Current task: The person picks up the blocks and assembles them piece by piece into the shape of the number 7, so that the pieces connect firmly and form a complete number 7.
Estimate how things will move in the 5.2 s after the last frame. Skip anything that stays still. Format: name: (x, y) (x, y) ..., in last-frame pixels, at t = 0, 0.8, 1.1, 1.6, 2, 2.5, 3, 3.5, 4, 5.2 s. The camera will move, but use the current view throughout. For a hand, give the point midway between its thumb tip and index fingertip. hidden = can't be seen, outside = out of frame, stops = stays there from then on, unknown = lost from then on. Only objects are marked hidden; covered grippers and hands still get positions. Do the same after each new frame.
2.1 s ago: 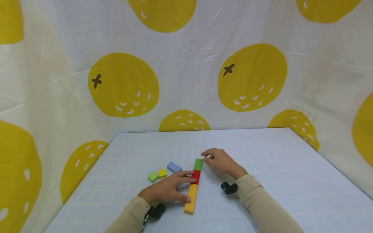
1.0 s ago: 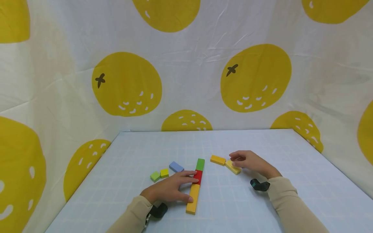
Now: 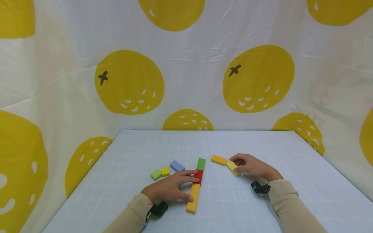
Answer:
pale yellow block: (233, 168) (234, 168) (234, 169) (234, 168) (234, 168) (236, 161) (237, 159) (237, 158) (236, 157) (221, 148)
right hand: (232, 167) (233, 168) (232, 168) (231, 167) (231, 168) (234, 159) (235, 157) (236, 156) (237, 154) (222, 144)

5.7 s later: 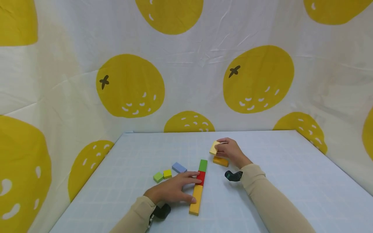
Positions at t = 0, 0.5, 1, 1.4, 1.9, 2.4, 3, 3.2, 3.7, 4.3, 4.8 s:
pale yellow block: (214, 148) (209, 149) (207, 149) (205, 152) stops
right hand: (216, 145) (210, 145) (207, 146) (206, 148) (206, 150) stops

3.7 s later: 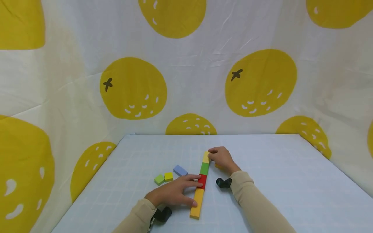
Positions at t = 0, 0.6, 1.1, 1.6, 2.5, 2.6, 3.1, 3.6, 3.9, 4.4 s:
right hand: (208, 154) (209, 154) (209, 156) (209, 154) (226, 155) (226, 157) (229, 166) stops

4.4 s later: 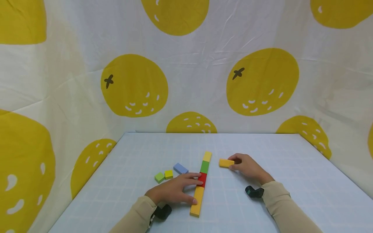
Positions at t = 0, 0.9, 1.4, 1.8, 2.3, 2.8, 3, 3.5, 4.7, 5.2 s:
orange-yellow block: (227, 163) (229, 160) (233, 157) (236, 156) (236, 157) (239, 156) (239, 156) (238, 156) (225, 151) (217, 149)
right hand: (229, 165) (231, 160) (235, 157) (238, 155) (239, 155) (240, 152) (240, 153) (238, 155) (226, 152) (218, 150)

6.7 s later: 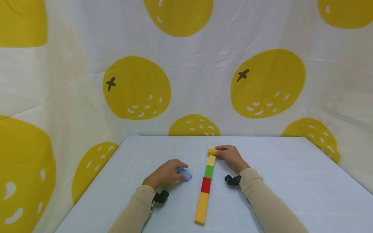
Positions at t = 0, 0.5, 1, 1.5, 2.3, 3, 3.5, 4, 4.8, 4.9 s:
right hand: (216, 152) (212, 152) (211, 152) (212, 152) (214, 152) (214, 152) (217, 151) (222, 152) (222, 163) (221, 164)

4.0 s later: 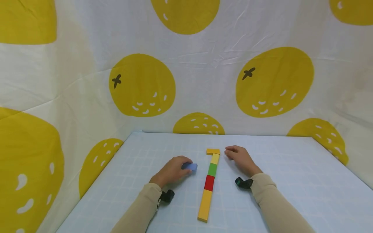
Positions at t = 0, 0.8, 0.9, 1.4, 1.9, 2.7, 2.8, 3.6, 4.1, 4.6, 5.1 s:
light blue block: (190, 167) (190, 165) (191, 165) (190, 164) (192, 165) (190, 162) (190, 161) (193, 155) (193, 154) (195, 152) (197, 151)
left hand: (191, 170) (193, 167) (193, 167) (192, 167) (194, 168) (192, 164) (192, 164) (195, 158) (193, 157) (195, 154) (197, 153)
right hand: (226, 151) (226, 161) (225, 162) (219, 169) (215, 172) (210, 177) stops

